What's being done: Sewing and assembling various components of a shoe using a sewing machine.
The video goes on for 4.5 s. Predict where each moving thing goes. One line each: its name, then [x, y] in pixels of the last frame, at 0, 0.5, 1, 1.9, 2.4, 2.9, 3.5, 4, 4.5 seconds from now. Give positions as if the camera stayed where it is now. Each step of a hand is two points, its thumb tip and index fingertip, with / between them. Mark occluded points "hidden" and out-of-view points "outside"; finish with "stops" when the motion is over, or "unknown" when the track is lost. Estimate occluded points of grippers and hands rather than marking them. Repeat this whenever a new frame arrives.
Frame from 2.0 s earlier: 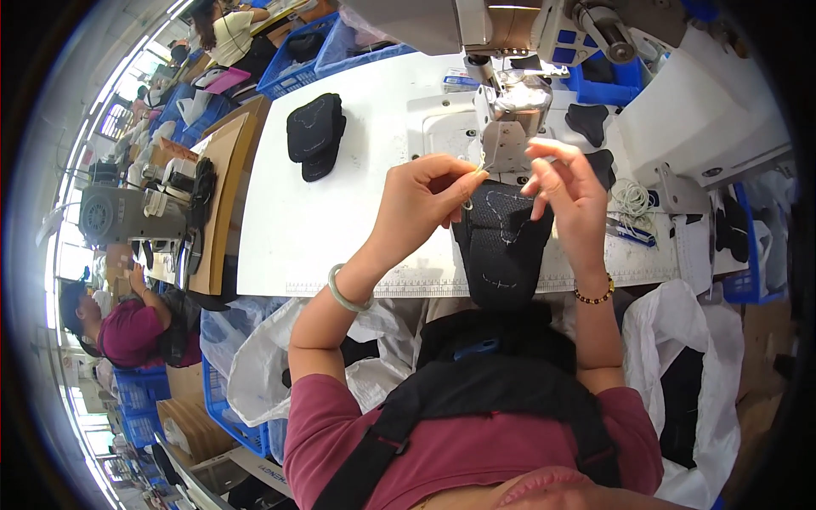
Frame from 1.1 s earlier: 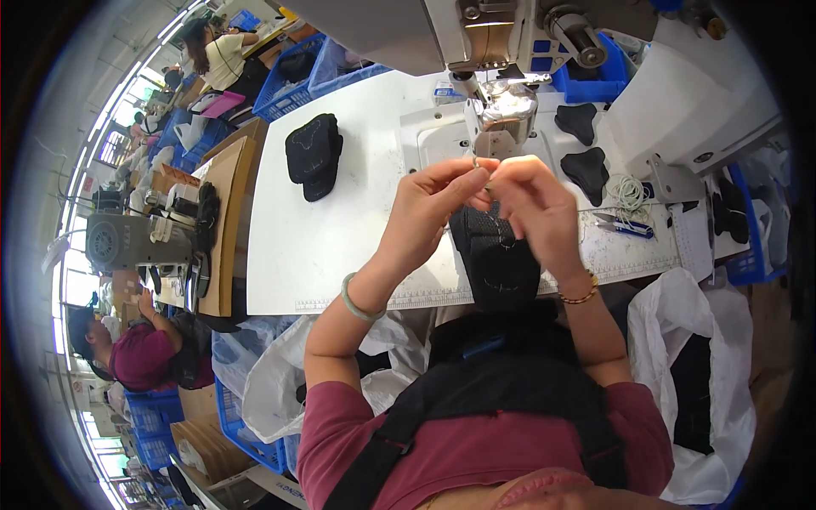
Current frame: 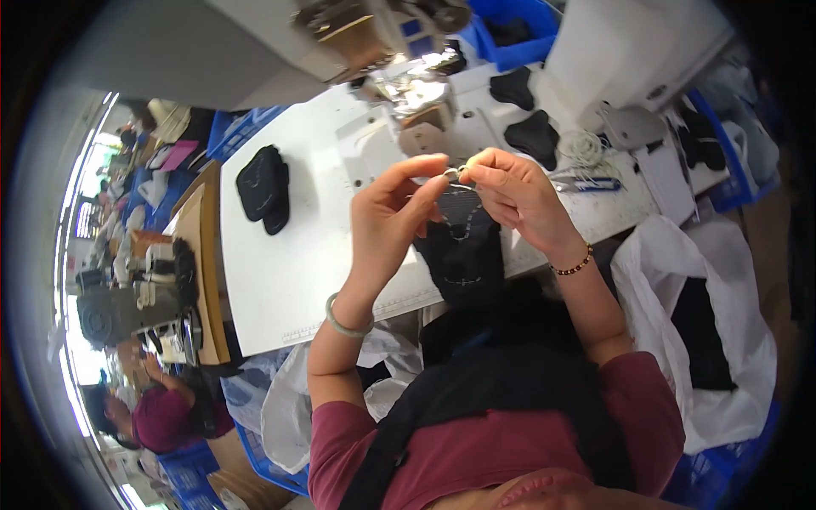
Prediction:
black mesh shoe tongue: [462, 242] [462, 242] [462, 242] [473, 226] [457, 213] [418, 195] [426, 182] stops
black T-shaped patch: [533, 135] [533, 135] [533, 135] [528, 134] [528, 132] [428, 163] stops
left hand: [438, 182]/[439, 164] [391, 245]/[377, 223] [412, 245]/[397, 228] [454, 214]/[421, 189] [415, 201]/[409, 194] [420, 182]/[420, 167] [422, 167]/[433, 162] stops
right hand: [482, 168]/[471, 180] [627, 174]/[626, 166] [498, 223]/[518, 176] [535, 145]/[539, 130] [538, 140]/[543, 139] [448, 201]/[446, 186] [444, 163]/[462, 171] [441, 162]/[459, 170] [448, 144]/[461, 128]

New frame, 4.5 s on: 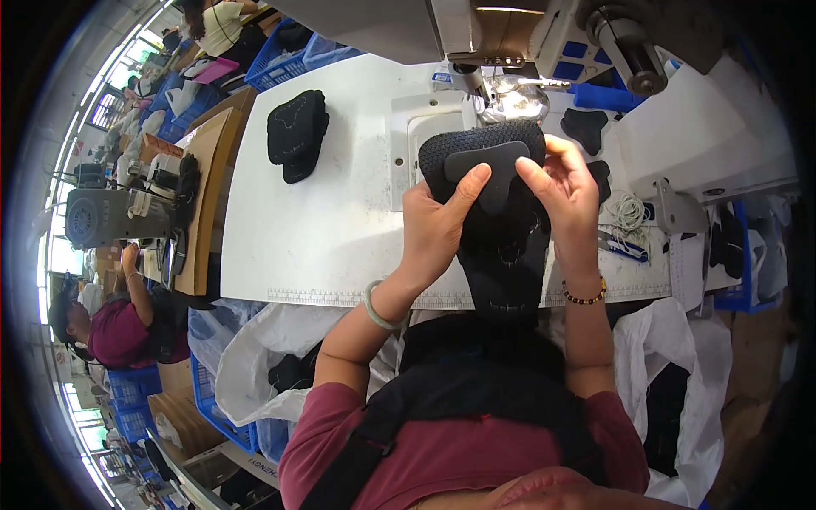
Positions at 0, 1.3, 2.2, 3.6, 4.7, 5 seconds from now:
black mesh shoe tongue: [488, 194] [455, 156] [481, 133] [482, 134] [483, 130] [477, 127]
black T-shaped patch: [492, 168] [431, 125] [474, 105] [465, 105] [464, 103] [459, 105]
left hand: [481, 169]/[491, 167] [434, 122]/[444, 116] [462, 96]/[474, 88] [464, 104]/[474, 95] [462, 95]/[474, 88] [461, 89]/[473, 86]
right hand: [517, 161]/[532, 150] [501, 175]/[470, 148] [530, 153]/[505, 125] [529, 145]/[496, 125] [538, 145]/[498, 116] [535, 152]/[501, 122]

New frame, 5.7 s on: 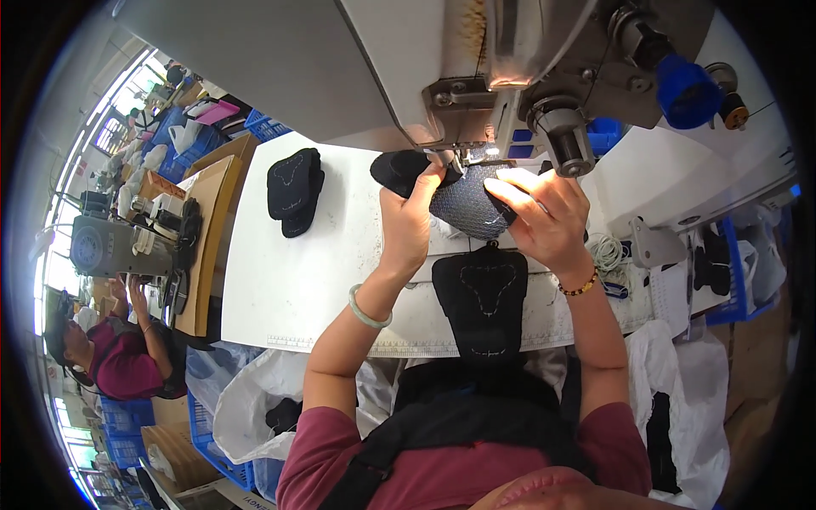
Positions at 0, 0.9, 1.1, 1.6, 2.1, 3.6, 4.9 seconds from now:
black mesh shoe tongue: [453, 194] [462, 191] [463, 191] [460, 196] [462, 198] [469, 185] [475, 194]
black T-shaped patch: [418, 168] [417, 191] [422, 192] [426, 187] [439, 201] [468, 193] [481, 194]
left hand: [435, 169]/[448, 155] [442, 177]/[450, 169] [444, 180]/[445, 170] [388, 175]/[421, 165] [431, 176]/[440, 166] [421, 234]/[433, 189] [444, 209]/[466, 195]
right hand: [511, 204]/[493, 186] [526, 188]/[511, 169] [526, 179]/[516, 157] [524, 168]/[514, 146] [519, 198]/[523, 188] [514, 201]/[501, 195] [513, 206]/[504, 201]

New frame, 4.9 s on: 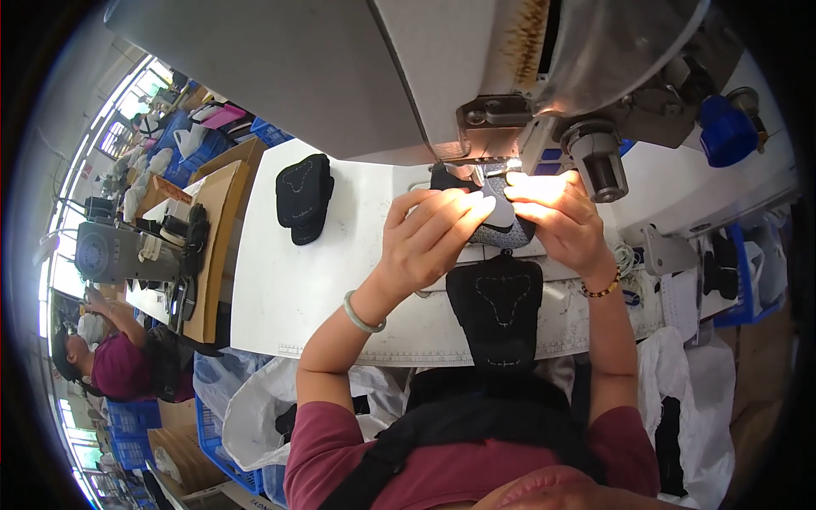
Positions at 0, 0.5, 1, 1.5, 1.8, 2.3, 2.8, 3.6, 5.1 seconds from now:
black mesh shoe tongue: [491, 204] [484, 202] [475, 191] [479, 190] [479, 189] [484, 189] [479, 193] [477, 202] [477, 215]
black T-shaped patch: [497, 204] [481, 197] [464, 179] [464, 179] [465, 180] [464, 181] [461, 185] [456, 209] [487, 219]
left hand: [460, 219]/[483, 206] [452, 203]/[467, 190] [434, 189]/[454, 175] [438, 186]/[452, 177] [438, 189]/[454, 181] [443, 206]/[463, 195] [442, 205]/[462, 191] [459, 220]/[466, 194] [455, 236]/[478, 212]
right hand: [529, 216]/[520, 211] [512, 221]/[502, 209] [504, 219]/[493, 202] [505, 209]/[501, 189] [509, 209]/[505, 191] [497, 224]/[490, 207] [499, 218]/[498, 201] [502, 211]/[506, 191] [516, 241]/[515, 232]

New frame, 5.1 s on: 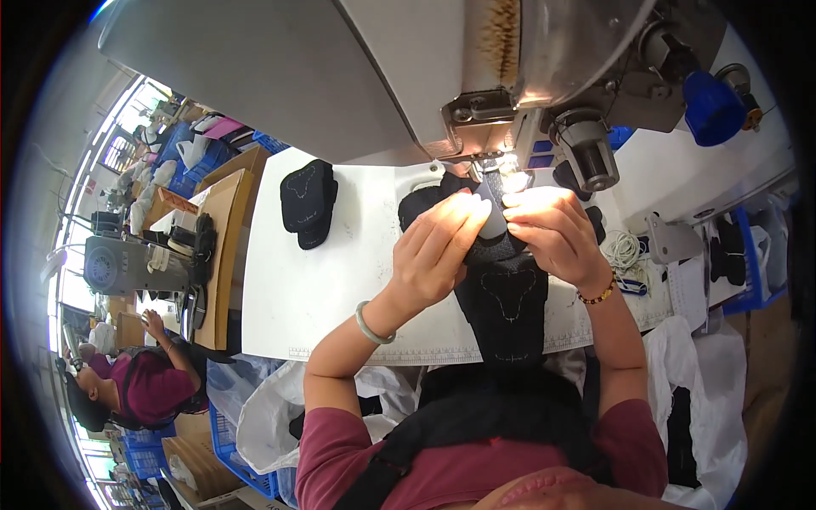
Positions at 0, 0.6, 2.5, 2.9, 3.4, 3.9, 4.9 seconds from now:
black mesh shoe tongue: [478, 210] [480, 200] [450, 204] [459, 214] [472, 217] [482, 220] [484, 211]
black T-shaped patch: [488, 214] [477, 194] [448, 174] [449, 179] [449, 199] [454, 209] [449, 194]
left hand: [458, 232]/[478, 207] [450, 205]/[470, 185] [444, 177]/[462, 163] [446, 182]/[453, 174] [454, 194]/[459, 179] [469, 211]/[474, 192] [482, 190]/[471, 173]
right hand: [518, 235]/[517, 226] [513, 220]/[504, 207] [486, 221]/[475, 201] [490, 233]/[474, 218] [508, 230]/[492, 216] [518, 228]/[509, 208] [525, 214]/[518, 190]

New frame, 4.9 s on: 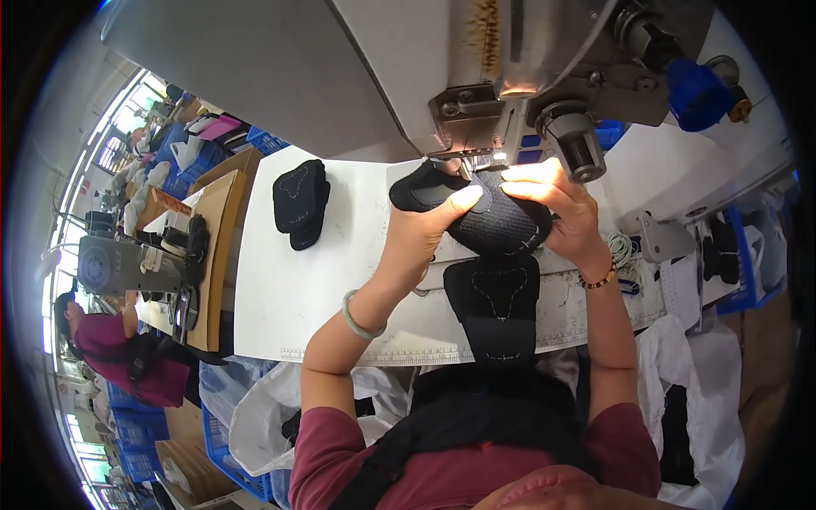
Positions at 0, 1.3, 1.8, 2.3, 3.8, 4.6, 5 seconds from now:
black mesh shoe tongue: [474, 210] [464, 207] [464, 206] [465, 206] [364, 286] [312, 303] [312, 303]
black T-shaped patch: [440, 194] [434, 181] [435, 178] [433, 175] [353, 268] [307, 292] [307, 292]
left hand: [472, 189]/[462, 173] [458, 188]/[459, 175] [456, 185]/[459, 174] [450, 177]/[457, 169] [348, 273]/[350, 268] [479, 291]/[463, 251] [491, 289]/[478, 266]
right hand: [516, 213]/[508, 189] [520, 217]/[497, 201] [521, 207]/[500, 195] [521, 205]/[501, 190] [597, 291]/[590, 288] [574, 230]/[579, 219] [580, 233]/[585, 232]

